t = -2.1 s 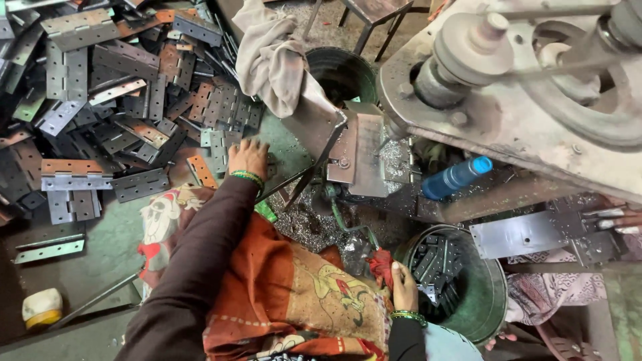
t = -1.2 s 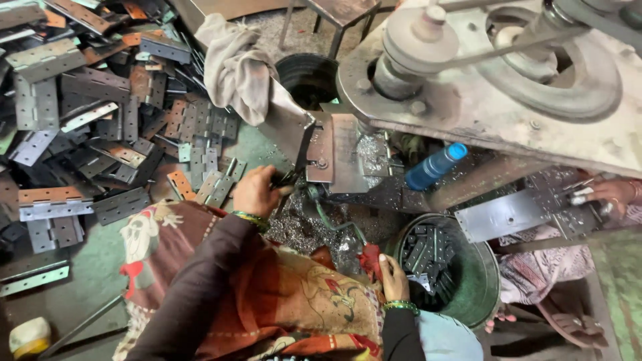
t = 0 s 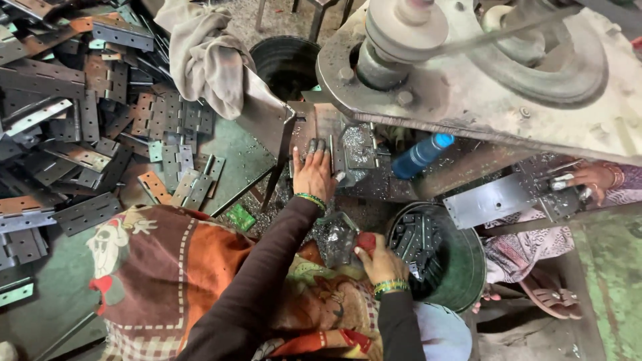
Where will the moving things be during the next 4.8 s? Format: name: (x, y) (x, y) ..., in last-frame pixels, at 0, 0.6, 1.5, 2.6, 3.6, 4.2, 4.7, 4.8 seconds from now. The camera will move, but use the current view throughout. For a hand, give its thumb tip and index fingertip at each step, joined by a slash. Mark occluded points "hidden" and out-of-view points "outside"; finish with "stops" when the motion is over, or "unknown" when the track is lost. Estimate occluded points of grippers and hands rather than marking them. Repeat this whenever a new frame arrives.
crank lever with red cloth-wrapped grip: (366, 243) (365, 245) (361, 245) (359, 249) (354, 238) stops
dark steel hinge: (332, 156) (332, 158) (332, 145) (329, 125) (325, 148) (328, 171) (326, 157) (326, 157)
left hand: (336, 179)/(325, 149) (331, 180)/(325, 154) (326, 160)/(327, 142) (327, 146)/(325, 129) (318, 184)/(317, 148) (318, 178)/(328, 172) (338, 191)/(337, 159) (341, 192)/(334, 167)
right hand: (358, 250)/(374, 235) (358, 252)/(375, 238) (353, 251)/(372, 237) (352, 253)/(370, 241) (348, 249)/(367, 228) (348, 252)/(361, 232) stops

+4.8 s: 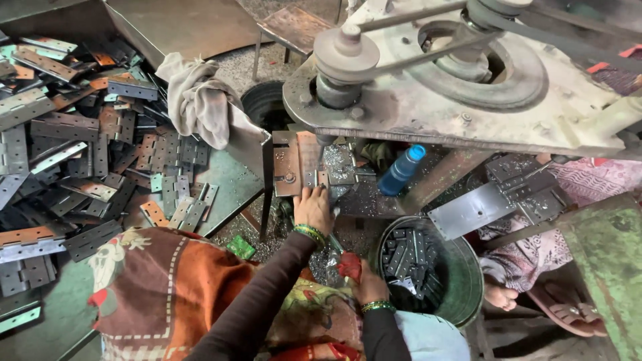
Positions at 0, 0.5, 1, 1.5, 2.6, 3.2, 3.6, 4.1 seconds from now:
crank lever with red cloth-wrapped grip: (349, 266) (358, 244) (362, 256) (357, 269) (356, 269) (357, 266) (360, 249) (354, 262)
dark steel hinge: (316, 183) (319, 180) (323, 181) (320, 180) (320, 165) (319, 157) (318, 156) (318, 161)
left hand: (332, 216)/(324, 193) (326, 198)/(312, 175) (323, 206)/(316, 184) (318, 204)/(318, 187) (316, 189)/(315, 167) (316, 182)/(315, 164) (311, 183)/(313, 164) (316, 190)/(312, 170)
right hand: (350, 281)/(363, 259) (355, 257)/(369, 237) (356, 264)/(372, 247) (354, 282)/(369, 261) (352, 282)/(368, 258) (347, 274)/(367, 257) (354, 261)/(372, 247) (347, 274)/(365, 252)

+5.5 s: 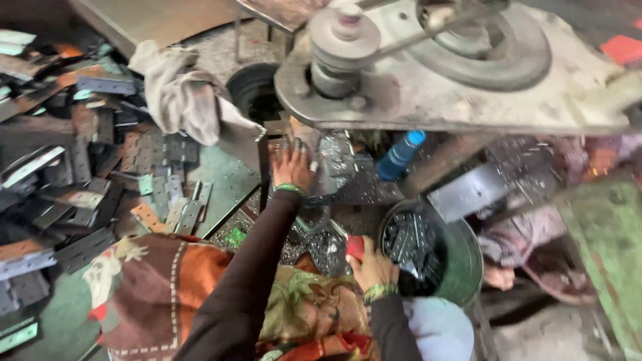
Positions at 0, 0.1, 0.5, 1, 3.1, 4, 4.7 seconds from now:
crank lever with red cloth-wrapped grip: (355, 248) (351, 253) (351, 252) (354, 259) (345, 263) (349, 264) (359, 258)
copper-tinted steel hinge: (146, 219) (146, 219) (146, 219) hidden hidden (216, 195) (217, 192)
left hand: (318, 162)/(307, 141) (317, 168)/(303, 148) (227, 197)/(216, 196) (169, 212)/(164, 209) unknown
right hand: (352, 258)/(367, 237) (347, 262)/(361, 241) (345, 264)/(358, 242) (348, 271)/(362, 249) (341, 276)/(356, 255) (344, 277)/(360, 255) (353, 270)/(366, 247)

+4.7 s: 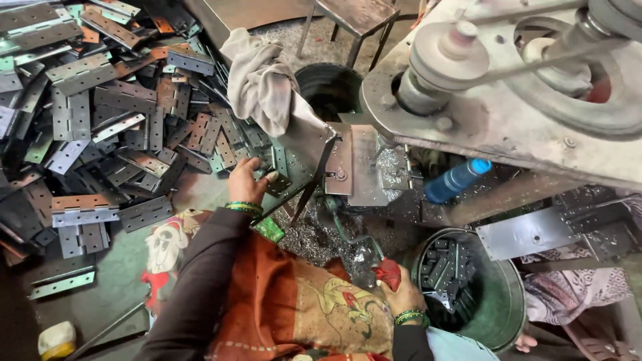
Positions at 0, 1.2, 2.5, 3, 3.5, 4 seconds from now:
crank lever with red cloth-wrapped grip: (388, 273) (383, 269) (390, 265) (397, 250) (403, 250) (392, 263)
copper-tinted steel hinge: (271, 180) (360, 189) (366, 176) (366, 178) (364, 171) (364, 168)
left hand: (273, 176)/(261, 164) (372, 220)/(370, 190) (360, 195)/(359, 178) (362, 198)/(360, 180) (365, 191)/(361, 172) (366, 189)/(360, 172)
right hand: (380, 284)/(397, 264) (377, 280)/(393, 260) (383, 268)/(402, 251) (390, 261)/(407, 246) (395, 262)/(413, 245) (385, 266)/(402, 250)

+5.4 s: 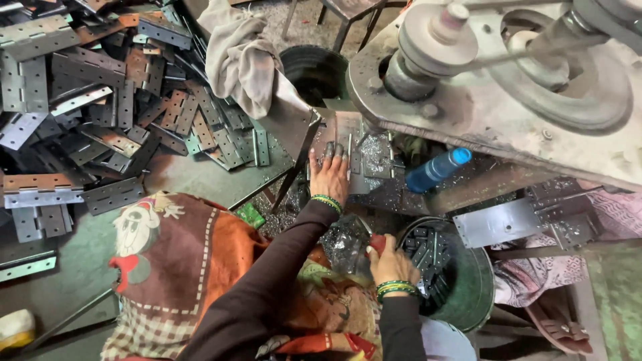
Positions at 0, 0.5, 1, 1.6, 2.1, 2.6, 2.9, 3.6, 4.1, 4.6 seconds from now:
crank lever with red cloth-wrapped grip: (378, 244) (377, 243) (366, 255) (364, 256) (358, 251) (356, 249) (358, 252) (365, 255) (370, 253) (373, 247)
copper-tinted steel hinge: (348, 152) (349, 146) (350, 140) (344, 132) (345, 183) (339, 131) (350, 160) (347, 158) (349, 154) (349, 152)
left hand: (345, 176)/(345, 153) (342, 166)/(343, 145) (343, 162)/(343, 143) (346, 157)/(343, 134) (332, 197)/(339, 181) (348, 164)/(341, 149) (346, 187)/(348, 171) (348, 181)/(343, 163) (344, 173)/(343, 157) (344, 171)/(344, 157)
right hand: (370, 253)/(387, 239) (371, 254)/(388, 236) (361, 264)/(378, 242) (360, 268)/(377, 245) (351, 261)/(369, 246) (350, 261)/(368, 243) (352, 262)/(369, 246) (362, 268)/(377, 247) (362, 259)/(381, 245) (365, 255)/(384, 244)

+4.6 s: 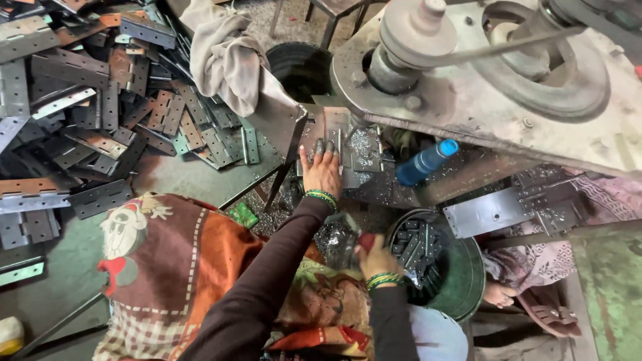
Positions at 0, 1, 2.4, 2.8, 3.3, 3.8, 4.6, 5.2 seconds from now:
copper-tinted steel hinge: (339, 147) (340, 139) (334, 116) hidden hidden hidden hidden hidden
grey steel hinge: (221, 148) (221, 148) (221, 148) (221, 148) (213, 142) (196, 136) (335, 161) (336, 157)
left hand: (335, 166)/(334, 153) (331, 166)/(333, 147) (342, 157)/(334, 138) (308, 185)/(313, 167) (241, 157)/(223, 128) (248, 162)/(231, 149) (335, 180)/(339, 160) (340, 184)/(330, 159)

